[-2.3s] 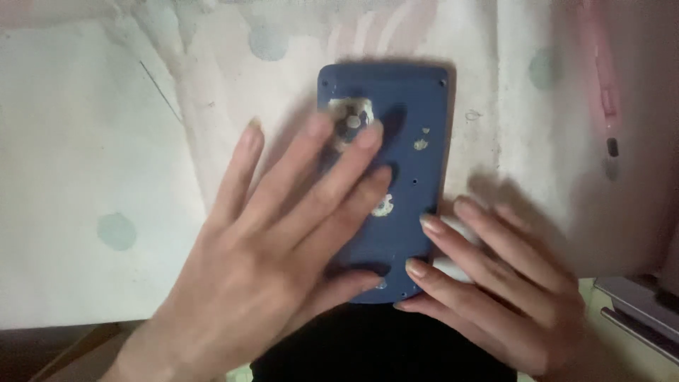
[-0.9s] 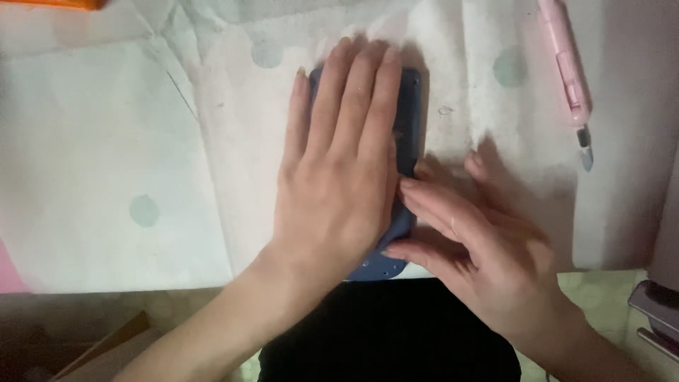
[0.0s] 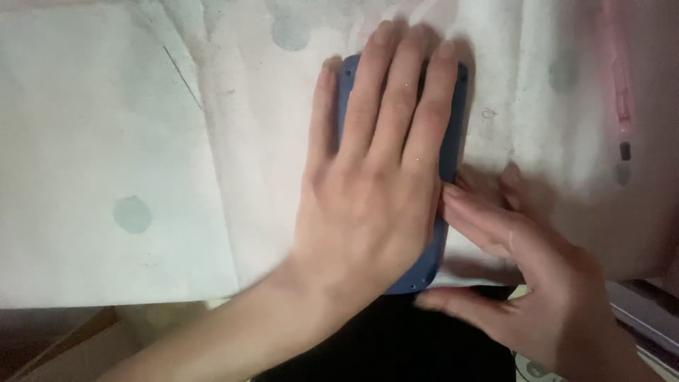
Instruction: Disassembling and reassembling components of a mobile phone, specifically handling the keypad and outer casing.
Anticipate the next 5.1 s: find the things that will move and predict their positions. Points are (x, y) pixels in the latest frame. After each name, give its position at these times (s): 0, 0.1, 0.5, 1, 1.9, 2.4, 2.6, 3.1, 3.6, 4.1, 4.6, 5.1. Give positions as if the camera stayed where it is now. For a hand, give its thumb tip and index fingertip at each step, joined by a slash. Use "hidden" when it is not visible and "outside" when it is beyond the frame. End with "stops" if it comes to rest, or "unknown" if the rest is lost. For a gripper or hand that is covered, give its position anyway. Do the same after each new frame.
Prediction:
blue back cover with stickers: (395, 174) (395, 175) (397, 176) (405, 183) (391, 185) (394, 191) (399, 201) (385, 212) (369, 182) (370, 185) (372, 185) (377, 180)
left hand: (429, 145)/(446, 44) (428, 147)/(444, 44) (430, 145)/(436, 51) (398, 197)/(414, 151) (393, 203)/(389, 164) (395, 218)/(388, 177) (398, 228)/(372, 165) (388, 158)/(408, 147) (400, 131)/(420, 109) (425, 146)/(433, 113) (443, 148)/(452, 119) (480, 211)/(453, 138)
right hand: (424, 293)/(451, 196) (414, 310)/(451, 197) (406, 288)/(445, 198) (419, 285)/(448, 185) (410, 122)/(394, 52) (401, 104)/(397, 79) (407, 119)/(388, 88) (446, 178)/(429, 137) (434, 166)/(478, 168) (436, 193)/(526, 186) (432, 210)/(537, 188) (461, 150)/(509, 96)

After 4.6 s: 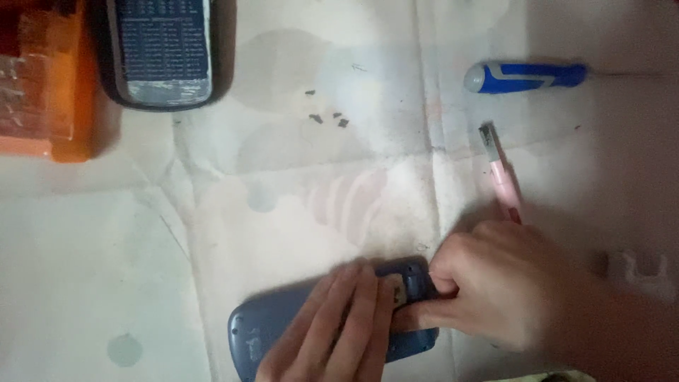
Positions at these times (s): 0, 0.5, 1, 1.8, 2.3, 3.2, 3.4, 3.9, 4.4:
blue back cover with stickers: (334, 320) (334, 328) (336, 330) (335, 330) (336, 332) (331, 332) (330, 333) stops
small black screw: (337, 115) (337, 115) (337, 115) (337, 115) (336, 107) (400, 152) (421, 248) (417, 268) (413, 270)
left hand: (386, 300)/(389, 278) (417, 359)/(394, 287) (409, 358)/(397, 294) (408, 360)/(391, 294) (408, 361)/(394, 297) (412, 351)/(394, 295) (412, 355)/(393, 298) (410, 353)/(392, 294) (408, 351)/(390, 293)
right hand: (393, 327)/(474, 312) (408, 281)/(439, 243) (316, 118)/(310, 103) (349, 108)/(335, 102) (344, 112)/(326, 107) (399, 155)/(418, 153) (424, 263)/(423, 244) (416, 275)/(418, 272) (404, 273)/(415, 271)

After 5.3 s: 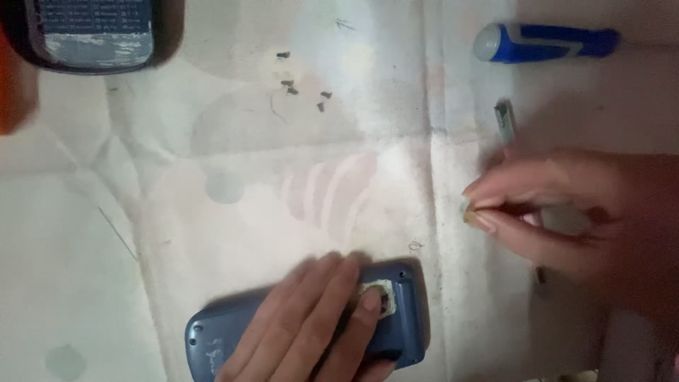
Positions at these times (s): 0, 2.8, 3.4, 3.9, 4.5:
blue back cover with stickers: (308, 330) (215, 186) (191, 207) stops
left hand: (398, 356)/(376, 290) (270, 246)/(218, 142) (379, 284)/(379, 290) (393, 265)/(385, 287) (376, 213)/(415, 213)
right hand: (478, 222)/(472, 199) (473, 284)/(444, 284) (445, 292)/(425, 279) (457, 304)/(429, 270) (458, 306)/(432, 271)

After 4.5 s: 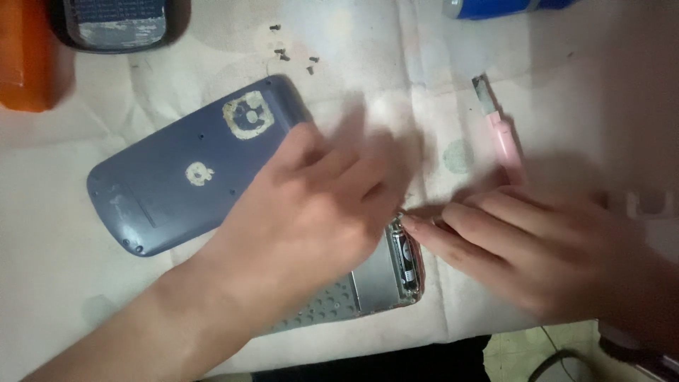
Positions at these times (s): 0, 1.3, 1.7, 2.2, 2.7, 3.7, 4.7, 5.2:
blue back cover with stickers: (203, 168) (203, 168) (203, 168) (203, 168) (203, 168) (316, 286) (321, 275) (320, 276)
phone body with gray keypad and battery: (320, 276) (325, 274) (326, 273) (326, 275) (325, 292) hidden hidden hidden
left hand: (362, 160)/(395, 156) (386, 314)/(384, 213) (385, 310)/(391, 211) (380, 315)/(395, 212) (350, 296)/(337, 189) (330, 339)/(352, 278) (336, 333)/(347, 272) (335, 331)/(345, 270)
right hand: (442, 240)/(417, 213) (438, 246)/(416, 213) (432, 253)/(413, 217) (549, 276)/(496, 241) (550, 261)/(566, 262) (608, 243)/(568, 235) (449, 348)/(448, 317) (457, 340)/(469, 323)

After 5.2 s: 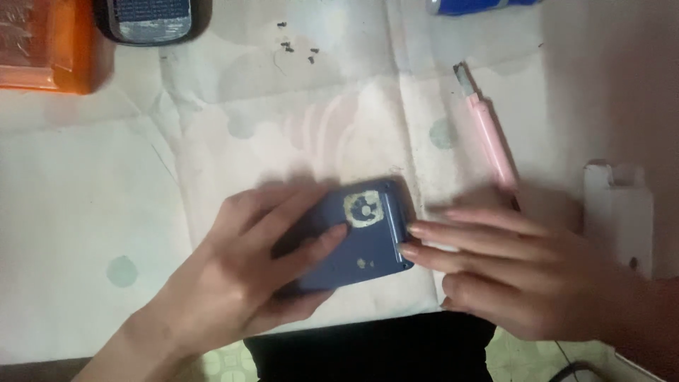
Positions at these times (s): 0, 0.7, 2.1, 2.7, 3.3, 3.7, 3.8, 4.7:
left hand: (331, 290)/(340, 230) (325, 296)/(340, 248) (383, 273)/(352, 240) (375, 261)/(355, 224) (372, 270)/(354, 227) (370, 274)/(374, 220) (372, 272)/(375, 219) (371, 269)/(368, 212)
right hand: (441, 298)/(453, 284) (481, 253)/(496, 261) (437, 290)/(456, 285) (460, 281)/(475, 285) (420, 185)/(424, 185) (433, 188)/(433, 181) (426, 188)/(428, 182) (421, 150)/(448, 182)

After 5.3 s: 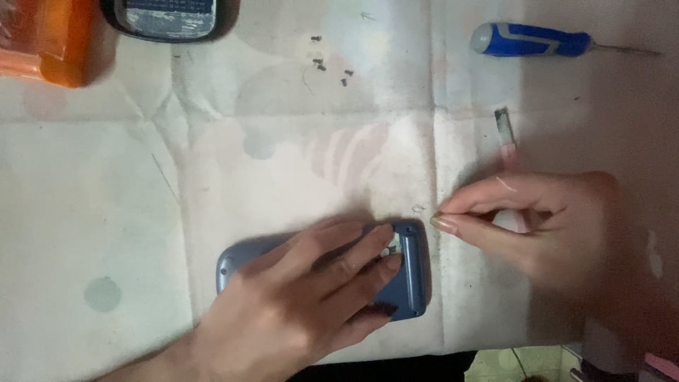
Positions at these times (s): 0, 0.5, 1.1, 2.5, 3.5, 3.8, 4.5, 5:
small black screw: (434, 218) (428, 207) (427, 214) (410, 229) stops
right hand: (445, 216)/(447, 210) (448, 225)/(434, 204) (438, 229)/(433, 215) (424, 236)/(405, 219) (416, 227)/(416, 220) (412, 229)/(411, 216) (420, 237)/(410, 217) (427, 226)/(412, 216)

